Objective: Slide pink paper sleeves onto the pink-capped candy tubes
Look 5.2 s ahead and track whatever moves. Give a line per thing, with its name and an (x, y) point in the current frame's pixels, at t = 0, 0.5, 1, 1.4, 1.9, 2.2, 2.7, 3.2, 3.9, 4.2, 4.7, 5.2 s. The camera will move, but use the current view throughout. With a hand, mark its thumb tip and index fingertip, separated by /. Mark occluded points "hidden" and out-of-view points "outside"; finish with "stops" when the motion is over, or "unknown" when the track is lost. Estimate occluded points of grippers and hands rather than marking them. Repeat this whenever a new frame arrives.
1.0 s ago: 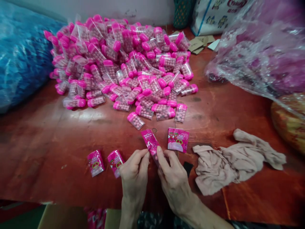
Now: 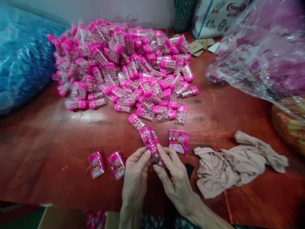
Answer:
pink printed sleeve: (150, 139) (156, 140) (153, 140) (153, 140) (156, 139) (155, 139) (152, 140) (146, 144) (150, 152) (148, 157) (147, 159) (149, 151)
pink-capped candy tube: (156, 155) (164, 155) (162, 156) (162, 155) (163, 154) (163, 154) (162, 155) (157, 159) (165, 165) (163, 168) (163, 172) (163, 167)
left hand: (152, 151)/(153, 147) (160, 154)/(159, 150) (152, 154)/(152, 148) (152, 154)/(157, 149) (154, 152)/(158, 148) (152, 152)/(158, 149) (149, 151)/(147, 147) (148, 151)/(148, 150) (144, 152)/(140, 144) (141, 153)/(138, 150) (137, 148)/(136, 155) (155, 163)/(152, 157)
right hand: (157, 167)/(157, 145) (162, 163)/(166, 143) (161, 163)/(164, 144) (163, 164)/(164, 146) (163, 163)/(164, 145) (163, 163)/(164, 145) (160, 162)/(160, 145) (154, 166)/(153, 156) (157, 163)/(154, 169) (155, 165)/(153, 173) (157, 163)/(159, 176) (160, 158)/(157, 171)

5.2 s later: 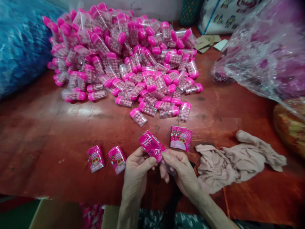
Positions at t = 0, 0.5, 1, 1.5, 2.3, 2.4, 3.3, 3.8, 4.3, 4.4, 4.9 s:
pink printed sleeve: (152, 146) (157, 140) (159, 138) (159, 140) (155, 146) (151, 148) (148, 150) (150, 148) (149, 150) (148, 150) (146, 150)
pink-capped candy tube: (166, 163) (164, 159) (163, 160) (163, 161) (160, 167) (158, 168) (157, 172) (158, 170) (158, 173) (156, 172) (155, 174)
left hand: (158, 158)/(154, 152) (159, 154)/(160, 154) (155, 156)/(160, 152) (150, 154)/(156, 151) (157, 155)/(163, 146) (154, 156)/(161, 148) (144, 156)/(144, 170) (146, 155)/(151, 163) (151, 160)/(159, 164) (150, 160)/(157, 164) (149, 158)/(161, 153)
right hand: (163, 154)/(159, 167) (160, 158)/(160, 166) (162, 155)/(161, 164) (162, 160)/(159, 166) (161, 162)/(157, 173) (158, 164)/(156, 174) (156, 165)/(155, 177) (158, 161)/(155, 173) (158, 163)/(154, 173) (156, 163)/(154, 174) (156, 168)/(152, 178)

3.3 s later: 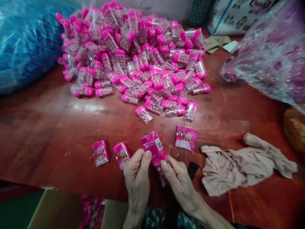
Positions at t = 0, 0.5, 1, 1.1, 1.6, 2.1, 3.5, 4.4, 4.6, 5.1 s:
pink printed sleeve: (153, 148) (155, 145) (155, 148) (153, 147) (152, 147) (158, 141) (183, 151) (181, 147) (164, 139) (168, 142)
pink-capped candy tube: (162, 170) (164, 168) (163, 170) (161, 170) (161, 171) (161, 164) (171, 170) (171, 165) (161, 161) (164, 163)
left hand: (150, 153)/(149, 167) (152, 152)/(156, 160) (157, 157)/(164, 161) (156, 157)/(162, 162) (155, 155)/(167, 150) (161, 158)/(169, 158) (184, 175)/(183, 179) (178, 167)/(173, 164) (168, 159)/(164, 157) (172, 160)/(168, 158)
right hand: (162, 162)/(160, 175) (164, 159)/(160, 171) (163, 160)/(159, 171) (162, 161)/(159, 172) (162, 165)/(157, 175) (179, 163)/(175, 157) (169, 164)/(166, 162) (176, 161)/(169, 159) (172, 164)/(166, 157) (181, 160)/(174, 155)

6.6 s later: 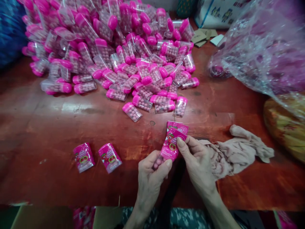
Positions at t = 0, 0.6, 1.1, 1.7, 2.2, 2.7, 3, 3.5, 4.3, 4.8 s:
pink printed sleeve: (173, 145) (173, 151) (172, 150) (167, 155) (149, 136) (156, 140) (158, 142) (157, 147) (154, 144) (156, 147)
pink-capped candy tube: (161, 160) (163, 162) (162, 161) (162, 163) (153, 161) (171, 162) (170, 166) (168, 169) (165, 167) (170, 171)
left hand: (169, 159)/(166, 169) (169, 165)/(170, 167) (168, 163)/(169, 167) (170, 161)/(172, 163) (145, 145)/(152, 143) (161, 156)/(160, 156) (162, 159)/(165, 162) (150, 163)/(162, 159) (155, 161)/(168, 153) (163, 165)/(173, 156)
right hand: (179, 140)/(178, 146) (171, 147)/(173, 153) (171, 145)/(172, 150) (170, 148)/(171, 150) (150, 169)/(153, 162) (169, 168)/(163, 170) (173, 172)/(164, 173) (171, 171)/(164, 177) (169, 169)/(163, 176) (169, 174)/(162, 174)

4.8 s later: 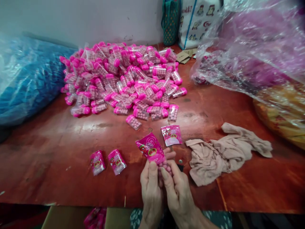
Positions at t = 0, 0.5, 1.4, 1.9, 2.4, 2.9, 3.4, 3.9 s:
pink printed sleeve: (151, 147) (148, 145) (147, 149) (147, 142) (152, 154) (144, 140) (155, 144) (157, 152)
pink-capped candy tube: (162, 166) (158, 164) (159, 162) (152, 173) (151, 186) (165, 163) (176, 153) (176, 153)
left hand: (156, 160)/(165, 153) (149, 153)/(156, 150) (148, 152)/(148, 156) (148, 144)/(149, 143) (153, 156)/(155, 155) (146, 146)/(147, 147) (155, 152)/(158, 152) (150, 152)/(150, 152)
right hand: (162, 169)/(158, 170) (159, 164)/(157, 175) (157, 160)/(153, 162) (150, 174)/(148, 177) (149, 184)/(150, 192) (163, 164)/(159, 159) (159, 155)/(158, 157) (162, 156)/(167, 165)

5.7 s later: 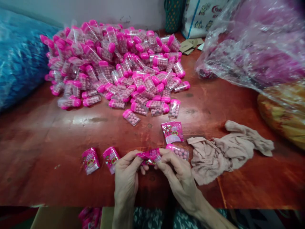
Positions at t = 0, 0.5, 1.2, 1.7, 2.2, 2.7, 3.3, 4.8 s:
pink printed sleeve: (150, 156) (154, 156) (155, 162) (140, 156) (154, 171) (141, 167) (134, 155) (129, 158)
pink-capped candy tube: (155, 104) (155, 104) (155, 104) (155, 104) (155, 104) (155, 104) (155, 104) (157, 146)
left hand: (146, 155)/(144, 154) (147, 160)/(148, 155) (150, 161)/(149, 158) (142, 158)/(140, 152) (154, 166)/(156, 163) (144, 163)/(142, 160) (137, 154)/(135, 149) (130, 158)/(126, 149)
right hand: (161, 162)/(158, 171) (166, 153)/(166, 159) (162, 158)/(162, 169) (172, 164)/(174, 165) (167, 161)/(159, 160) (151, 178)/(151, 168) (186, 147)/(189, 156) (152, 158)/(156, 139)

